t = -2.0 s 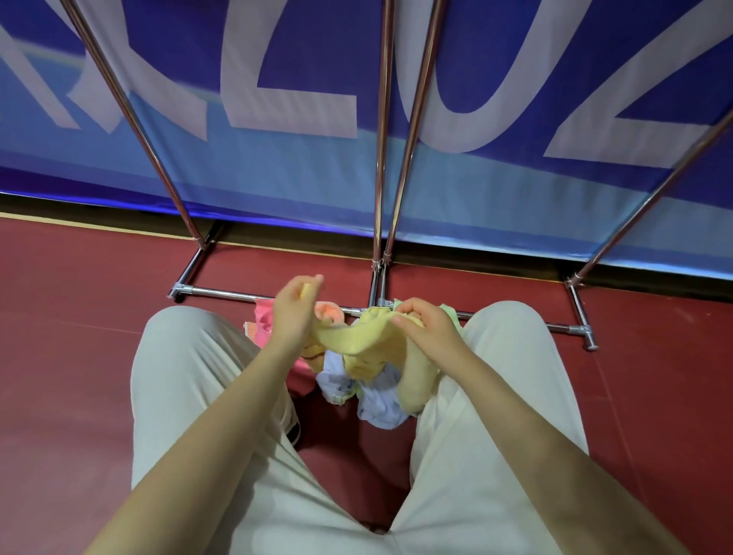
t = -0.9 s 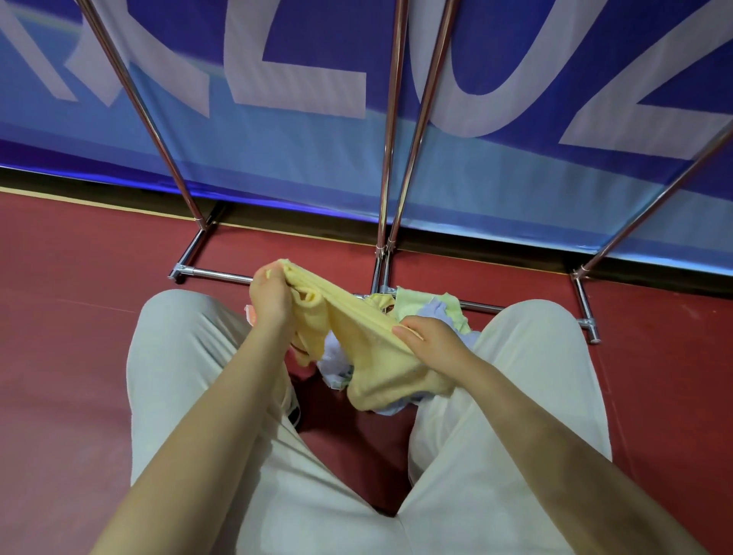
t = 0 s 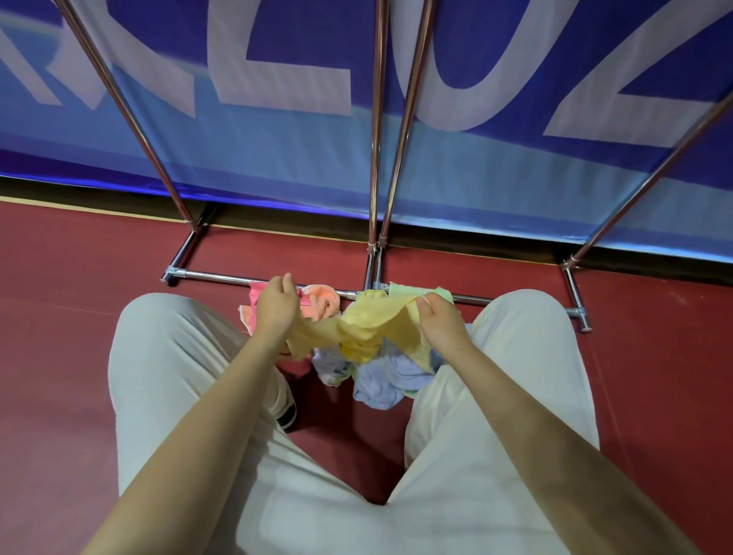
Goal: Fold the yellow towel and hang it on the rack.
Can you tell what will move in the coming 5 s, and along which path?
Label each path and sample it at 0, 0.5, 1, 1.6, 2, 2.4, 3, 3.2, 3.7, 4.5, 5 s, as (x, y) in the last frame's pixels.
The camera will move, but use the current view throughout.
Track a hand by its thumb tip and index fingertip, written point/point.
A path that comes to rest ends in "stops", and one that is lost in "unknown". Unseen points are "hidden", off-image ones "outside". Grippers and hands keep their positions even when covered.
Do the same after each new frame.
yellow towel with orange stripes: (364, 327) (356, 342) (355, 338) (377, 333) (373, 343) (379, 336) (382, 332) (385, 331) (380, 331) (383, 341) (384, 340)
left hand: (284, 275)/(292, 291) (292, 296)/(301, 295) (332, 294)/(337, 303) (366, 299)/(374, 303) (370, 300)/(379, 302) (368, 310)/(353, 317) (339, 306)/(339, 310) (336, 296)/(335, 313) (347, 292)/(353, 295) (367, 279)/(386, 287) (377, 289)/(391, 286)
right hand: (422, 299)/(423, 318) (401, 306)/(397, 309) (385, 321)/(382, 322) (386, 301)/(393, 305) (382, 305)/(393, 311) (405, 293)/(416, 303) (421, 284)/(426, 293) (428, 283)/(432, 294) (398, 282)/(406, 292) (374, 284)/(384, 292) (384, 284)/(390, 292)

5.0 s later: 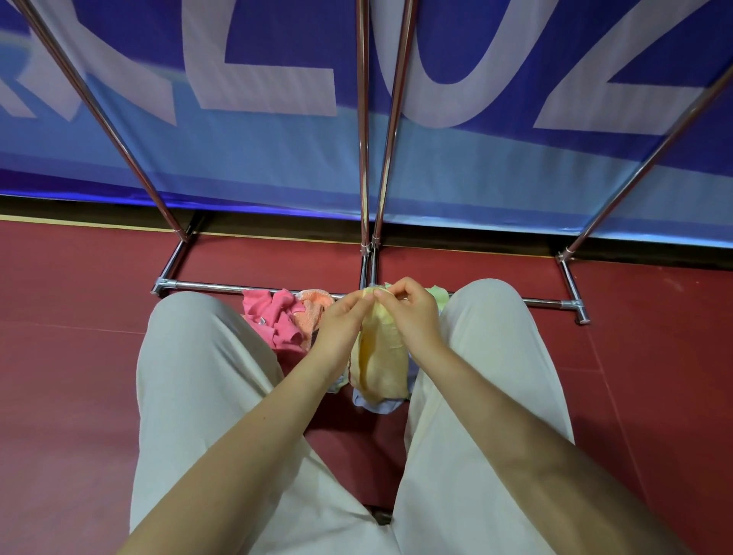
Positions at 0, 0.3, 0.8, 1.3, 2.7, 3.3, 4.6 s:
yellow towel with orange stripes: (380, 349) (374, 347) (362, 352) (322, 350) (322, 334) (365, 307) (368, 330)
left hand: (370, 297)/(385, 293) (348, 290)/(361, 292) (332, 289)/(345, 293) (266, 271)/(280, 265) (219, 274)/(232, 264) (242, 278)/(254, 270) (304, 286)/(313, 295)
right hand: (378, 291)/(384, 299) (364, 304)/(367, 302) (367, 334)/(378, 331) (357, 379)/(371, 375) (408, 314)/(415, 313) (450, 255)/(448, 261) (415, 271)/(411, 273)

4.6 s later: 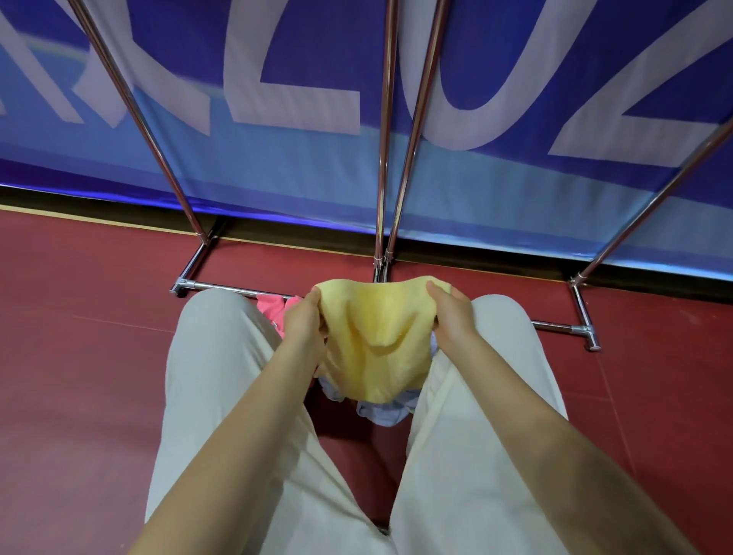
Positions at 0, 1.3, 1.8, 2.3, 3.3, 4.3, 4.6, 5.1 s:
yellow towel with orange stripes: (378, 338) (372, 341) (375, 350) (374, 349) (351, 347) (389, 325) (369, 327) (366, 332)
left hand: (319, 291)/(327, 300) (354, 280)/(365, 286) (352, 289)/(369, 297) (377, 287)/(388, 286) (332, 287)/(342, 291) (334, 271)/(343, 260) (317, 276)/(325, 268) (335, 283)/(345, 280)
right hand: (426, 284)/(422, 285) (363, 292)/(364, 270) (380, 287)/(378, 290) (385, 282)/(387, 288) (398, 322)/(418, 326) (428, 268)/(428, 287) (407, 274)/(413, 294) (384, 280)/(388, 289)

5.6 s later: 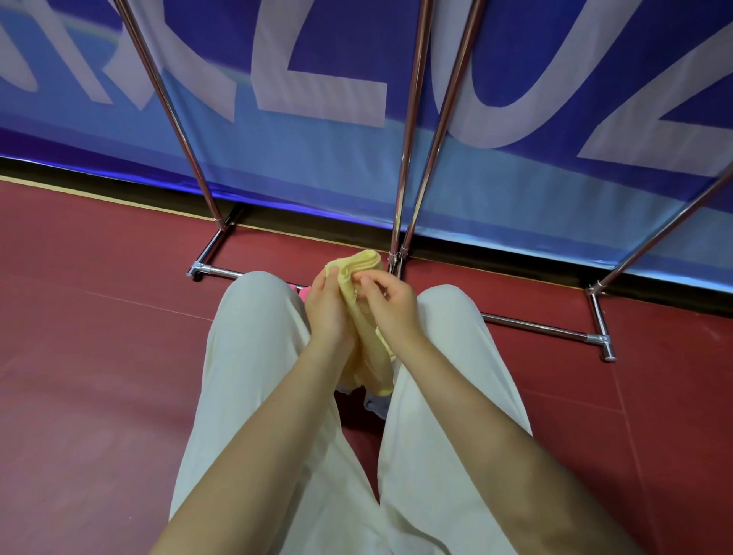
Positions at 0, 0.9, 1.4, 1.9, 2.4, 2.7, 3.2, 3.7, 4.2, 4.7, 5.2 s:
yellow towel with orange stripes: (364, 325) (396, 339) (383, 319) (314, 309) (364, 305) (358, 299) (303, 84) outside outside outside outside
left hand: (342, 274)/(356, 268) (392, 293)/(400, 297) (364, 269)/(382, 266) (255, 243)/(277, 238) (341, 259)/(359, 256) (301, 226)/(316, 225) (188, 47)/(191, 36) outside outside outside outside
right hand: (365, 278)/(352, 278) (410, 275)/(410, 276) (379, 350)/(385, 345) (374, 392)/(383, 391) (363, 338)/(367, 324) (370, 297)/(369, 297) (319, 49)/(325, 69) outside outside outside outside

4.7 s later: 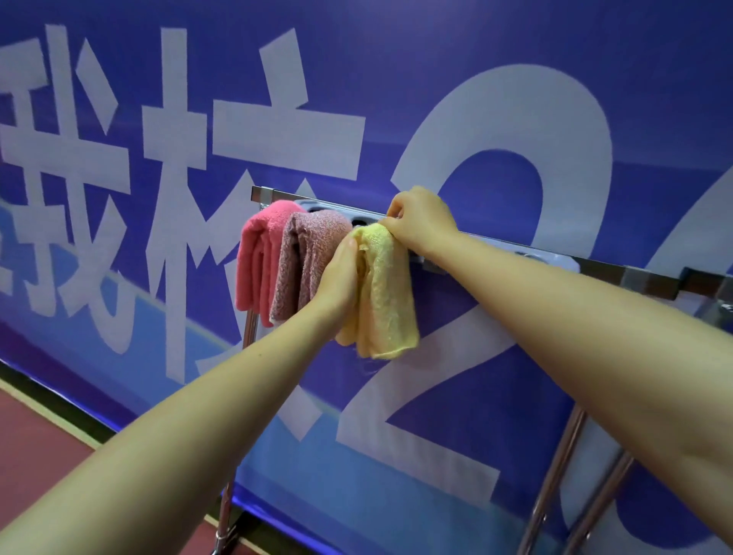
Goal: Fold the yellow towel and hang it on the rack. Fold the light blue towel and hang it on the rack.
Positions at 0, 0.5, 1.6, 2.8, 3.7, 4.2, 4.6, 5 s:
left hand: (360, 236)/(377, 243) (350, 236)/(369, 235) outside outside outside outside outside outside
right hand: (383, 216)/(390, 224) (396, 252)/(387, 242) outside outside outside outside outside outside

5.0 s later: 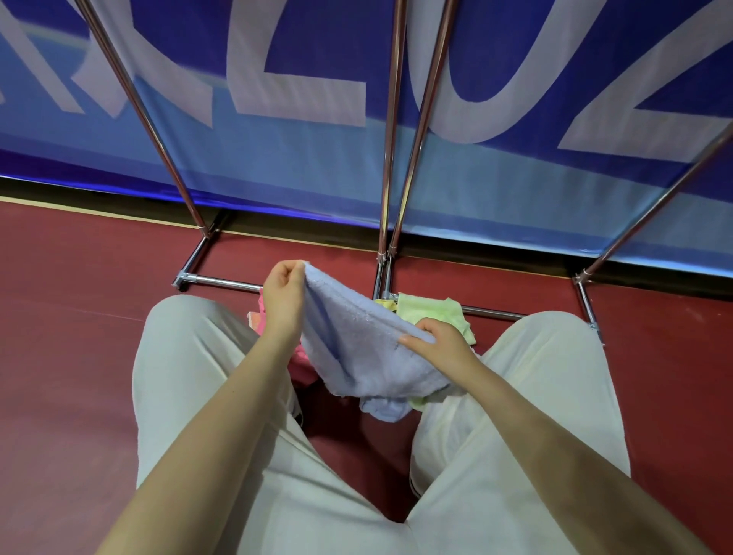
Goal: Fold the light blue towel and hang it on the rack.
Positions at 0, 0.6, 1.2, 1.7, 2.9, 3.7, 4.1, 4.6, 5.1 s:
light blue towel: (364, 341) (365, 333) (386, 354) (394, 348) (378, 354) (377, 312) (375, 344) (386, 350) (384, 349)
left hand: (301, 265)/(310, 265) (297, 272)/(306, 273) (376, 294)/(388, 297) (369, 314)/(362, 328) (351, 315)/(339, 328) (294, 274)/(298, 282) (315, 279)/(320, 293) (365, 284)/(379, 280) (363, 281)/(376, 294)
right hand: (399, 335)/(422, 343) (418, 325)/(419, 322) (390, 303)/(383, 292) (435, 285)/(430, 291) (425, 299)/(418, 305) (449, 294)/(442, 298) (438, 299)/(433, 298) (389, 287)/(383, 282) (375, 292)/(372, 289)

